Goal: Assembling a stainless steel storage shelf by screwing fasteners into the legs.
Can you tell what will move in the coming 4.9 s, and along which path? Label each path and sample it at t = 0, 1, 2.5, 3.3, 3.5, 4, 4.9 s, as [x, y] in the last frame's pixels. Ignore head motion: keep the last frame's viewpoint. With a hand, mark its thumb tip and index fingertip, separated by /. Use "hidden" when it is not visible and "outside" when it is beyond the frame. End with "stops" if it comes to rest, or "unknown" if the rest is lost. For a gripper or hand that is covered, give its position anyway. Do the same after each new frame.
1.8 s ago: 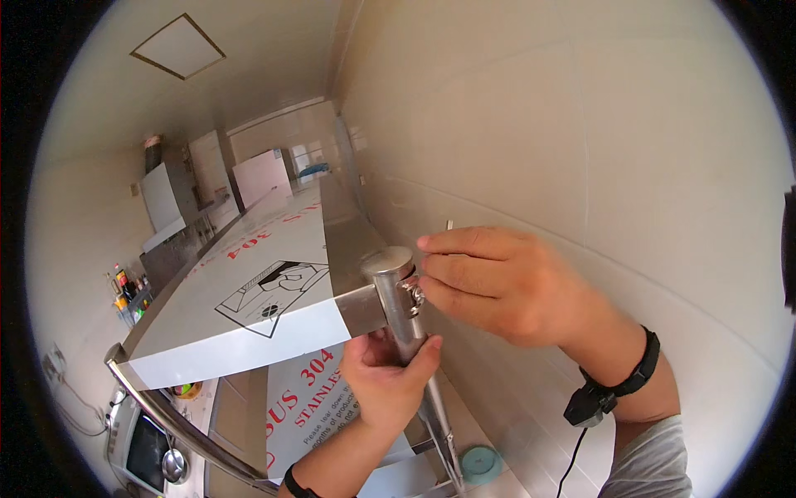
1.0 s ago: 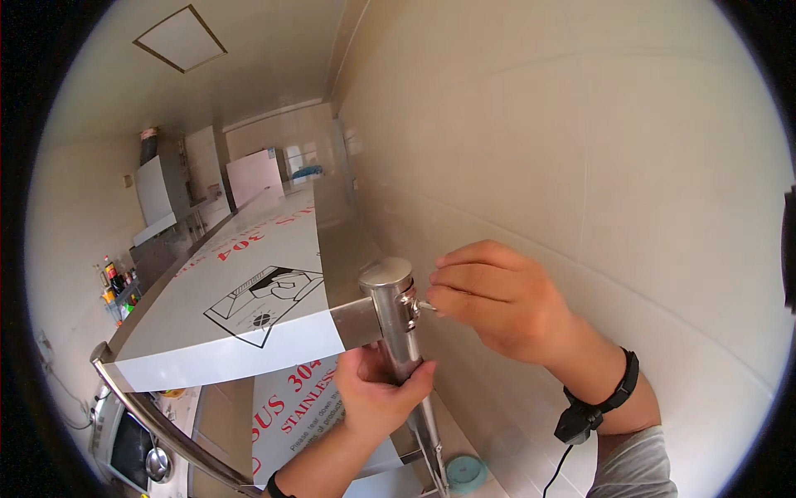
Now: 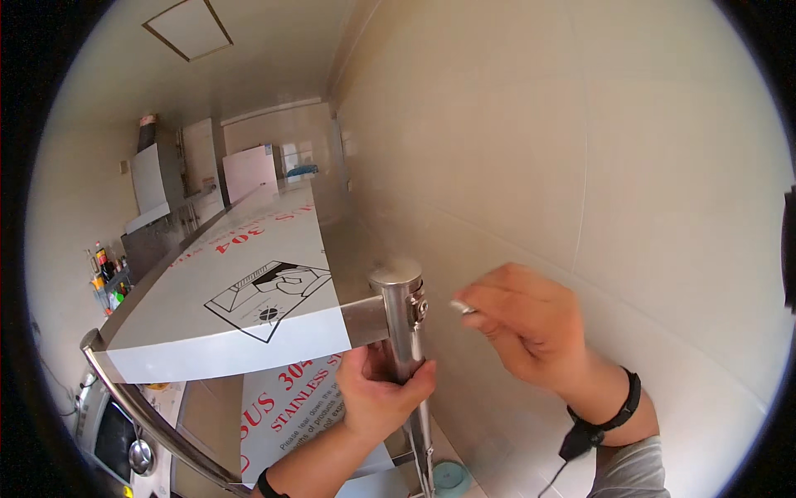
silver hex key: [461, 306] [446, 339] [436, 311] [448, 339] [479, 307] [436, 313] [445, 340]
right hand: [467, 319]/[459, 302] [451, 337]/[444, 337] [461, 317]/[451, 296] [445, 338]/[443, 334] [476, 333]/[471, 320] [465, 323]/[449, 296] [448, 351]/[443, 338]

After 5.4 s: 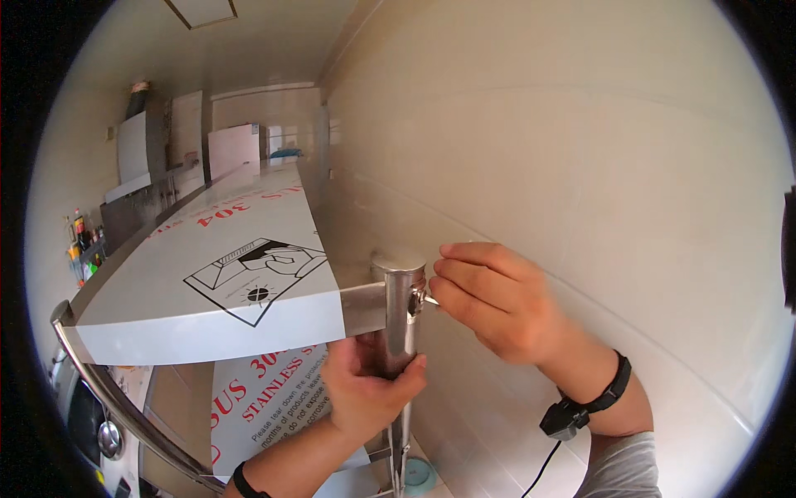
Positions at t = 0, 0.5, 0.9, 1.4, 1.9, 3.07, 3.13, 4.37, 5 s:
silver hex key: [430, 300] [440, 331] [445, 305] [452, 233] [440, 299] [429, 297] [438, 333] [460, 232] [438, 293]
left hand: [421, 358]/[383, 318] [425, 358]/[387, 304] [361, 349]/[346, 310] [277, 276]/[303, 278] [316, 302]/[325, 301] [313, 291]/[315, 283] [313, 290]/[320, 282] [307, 289]/[319, 284] [334, 319]/[333, 310]
right hand: [457, 305]/[445, 280] [438, 322]/[433, 318] [459, 309]/[455, 294] [449, 292]/[445, 282] [449, 328]/[440, 322] [438, 321]/[438, 309] [435, 340]/[428, 341] [456, 304]/[444, 279] [471, 293]/[448, 306]

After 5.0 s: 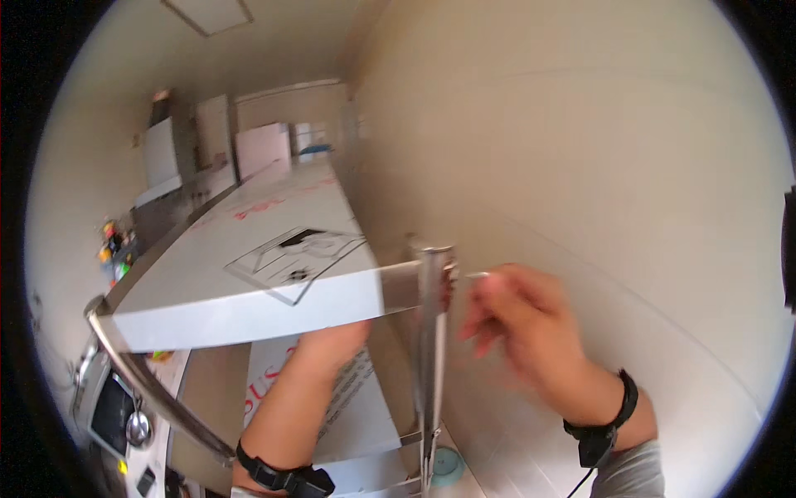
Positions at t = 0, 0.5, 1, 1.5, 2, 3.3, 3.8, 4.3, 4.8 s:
long steel bolt: hidden hidden hidden hidden hidden hidden [179, 371] [191, 367] [159, 360]
left hand: [376, 302]/[375, 293] outside/[290, 486] [305, 484]/[296, 464] [318, 480]/[321, 471] [305, 495]/[313, 485] [167, 388]/[164, 386] [177, 369]/[176, 370] [165, 390]/[163, 388] [159, 367]/[161, 368]
right hand: [509, 275]/[488, 288] outside outside outside outside [288, 401]/[290, 403] [182, 369]/[184, 373] [194, 363]/[196, 364] [163, 356]/[164, 358]

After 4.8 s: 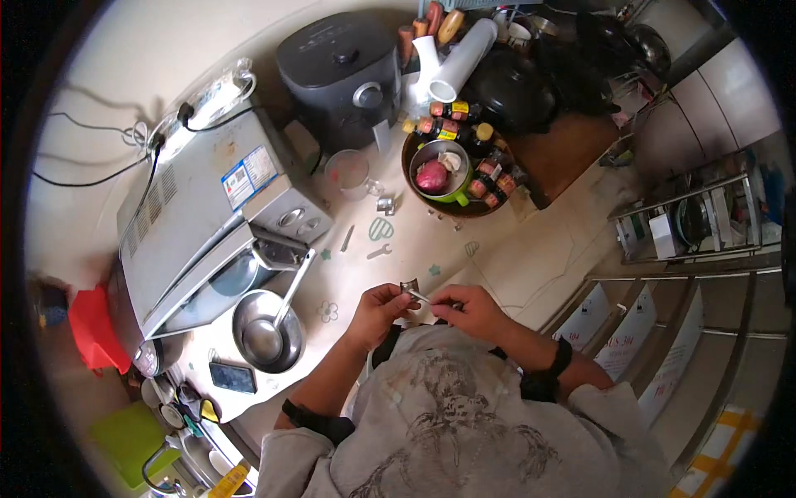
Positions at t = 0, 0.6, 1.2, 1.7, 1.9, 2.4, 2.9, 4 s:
long steel bolt: [419, 296] [427, 318] [460, 332] [411, 346] [408, 339] hidden hidden hidden
small curved metal bracket: [409, 288] [423, 321] [468, 332] [411, 351] [407, 345] hidden hidden hidden
small steel nut: [456, 227] [456, 227] [456, 227] [457, 227] [461, 248] hidden hidden hidden
left hand: [406, 297]/[408, 297] [425, 332]/[425, 331] [462, 340]/[463, 334] [400, 354]/[399, 348] [397, 348]/[399, 344] [492, 340]/[498, 333] [588, 326]/[579, 320] [674, 245]/[671, 246]
right hand: [439, 311]/[435, 307] [430, 325]/[438, 316] [484, 322]/[482, 317] [448, 238]/[454, 226] [457, 248]/[462, 242] [499, 335]/[497, 336] [580, 322]/[576, 314] [658, 281]/[654, 283]

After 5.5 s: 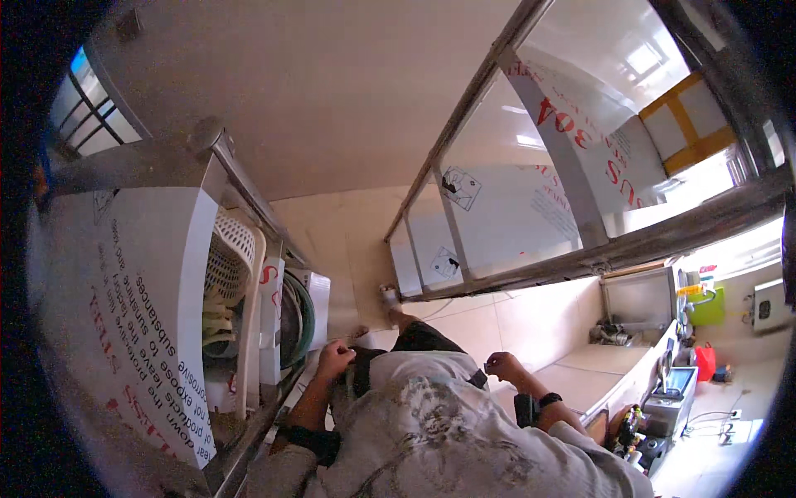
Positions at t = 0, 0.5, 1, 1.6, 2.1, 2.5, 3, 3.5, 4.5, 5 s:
long steel bolt: hidden hidden hidden hidden [592, 353] [617, 343] [699, 327] [767, 301] stops
small curved metal bracket: hidden hidden hidden hidden hidden [620, 351] [719, 335] [765, 315] [768, 295] [765, 298]
left hand: [355, 353]/[346, 353] [339, 361]/[334, 362] [344, 345]/[341, 340] [390, 322]/[391, 310] [576, 313]/[574, 311] [619, 339]/[618, 330] [718, 273]/[710, 280] [736, 253]/[732, 255] stops
right hand: [486, 369]/[488, 369] [474, 366]/[478, 366] [484, 368]/[483, 363] [497, 342]/[498, 343] [591, 367]/[588, 364] [622, 355]/[626, 350] [718, 345]/[722, 344] [764, 320]/[769, 320] [767, 300]/[771, 298] [764, 303]/[769, 302]

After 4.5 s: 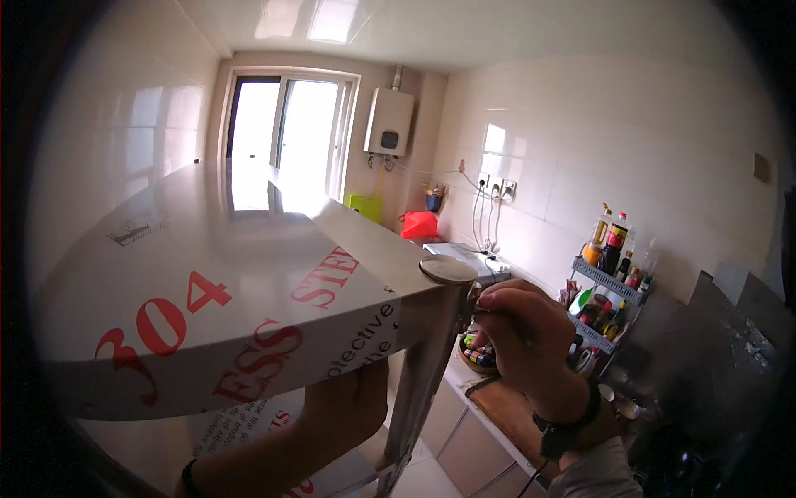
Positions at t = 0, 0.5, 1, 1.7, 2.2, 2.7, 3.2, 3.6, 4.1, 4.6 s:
long steel bolt: [478, 309] [475, 306] [483, 297] hidden hidden [507, 320] [471, 368] [439, 369] [438, 358] [431, 359]
small curved metal bracket: [470, 306] [468, 308] hidden hidden hidden [525, 327] [483, 371] [452, 371] [449, 360] [443, 361]
left hand: [364, 366]/[368, 344] [363, 366]/[364, 352] [401, 370]/[401, 330] [377, 478]/[366, 466] outside [425, 385]/[364, 354] [330, 388]/[257, 354] [310, 401]/[236, 365] [295, 411]/[226, 367] [223, 385]/[232, 361]
right hand: [478, 313]/[481, 298] [476, 315]/[478, 297] [481, 308]/[481, 288] [498, 296]/[509, 285] [493, 296]/[499, 285] [527, 332]/[548, 318] [484, 375]/[493, 368] [457, 374]/[463, 368] [454, 362]/[459, 358] [448, 365]/[455, 358]

